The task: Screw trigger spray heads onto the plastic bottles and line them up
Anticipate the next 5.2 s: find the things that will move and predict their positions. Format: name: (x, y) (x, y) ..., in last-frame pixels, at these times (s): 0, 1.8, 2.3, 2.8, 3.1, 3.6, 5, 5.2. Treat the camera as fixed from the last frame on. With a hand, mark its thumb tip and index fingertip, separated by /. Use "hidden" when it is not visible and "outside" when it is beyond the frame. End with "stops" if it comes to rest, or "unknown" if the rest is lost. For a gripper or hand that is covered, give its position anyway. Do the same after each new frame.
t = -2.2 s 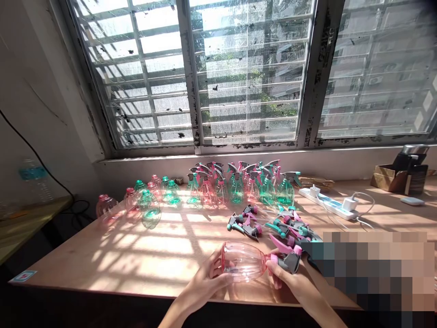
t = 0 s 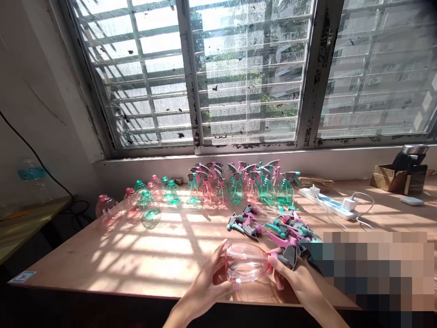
left hand: (235, 285)/(226, 241) (234, 283)/(227, 242) (233, 279)/(226, 241) (233, 286)/(226, 242) (236, 294)/(222, 238) (234, 291)/(221, 239) (233, 286)/(223, 238) (233, 285)/(222, 238)
right hand: (268, 258)/(269, 260) (269, 264)/(269, 273) (268, 263)/(272, 282) (269, 262)/(270, 267) (271, 258)/(270, 259) (270, 261)/(269, 259) (268, 262)/(266, 264) (268, 263)/(267, 268)

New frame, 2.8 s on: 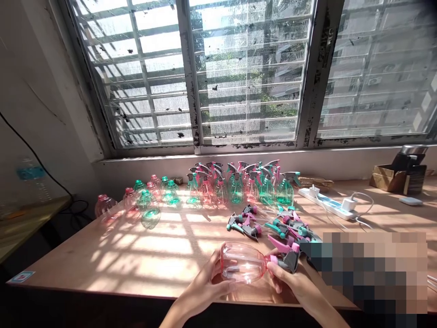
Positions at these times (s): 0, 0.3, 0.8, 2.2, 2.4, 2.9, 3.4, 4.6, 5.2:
left hand: (232, 285)/(225, 242) (235, 294)/(221, 238) (233, 290)/(221, 239) (232, 285)/(223, 238) stops
right hand: (269, 261)/(269, 266) (270, 258)/(269, 258) (269, 260)/(268, 259) (267, 261)/(265, 264) (267, 263)/(266, 268) (268, 261)/(266, 260) stops

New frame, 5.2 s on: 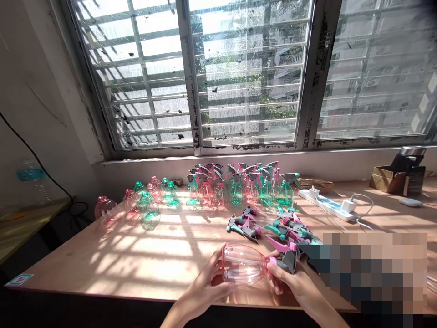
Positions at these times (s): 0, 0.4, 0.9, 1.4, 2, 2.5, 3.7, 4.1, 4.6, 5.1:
left hand: (232, 287)/(225, 244) (232, 290)/(223, 242) (233, 293)/(220, 241) (232, 287)/(220, 240) (232, 292)/(221, 240) (231, 288)/(227, 247) (231, 291)/(224, 242) (231, 290)/(225, 242) (230, 290)/(225, 243) (233, 296)/(227, 243)

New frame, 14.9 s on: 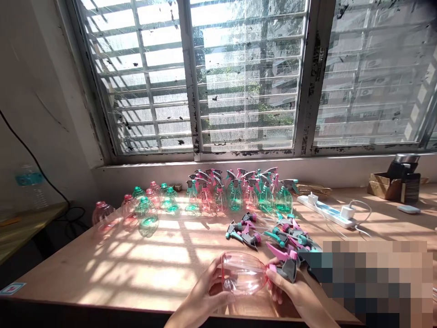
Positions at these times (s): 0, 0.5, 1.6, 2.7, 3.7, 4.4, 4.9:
left hand: (230, 298)/(226, 254) (229, 298)/(225, 253) (227, 292)/(226, 252) (226, 295)/(222, 251) (232, 309)/(225, 252) (229, 303)/(226, 253) (230, 305)/(224, 252)
right hand: (267, 270)/(268, 271) (270, 267)/(269, 270) (269, 269)/(269, 271) (269, 267)/(270, 274) (273, 266)/(271, 275) (272, 266)/(270, 276) (270, 267)/(271, 280)

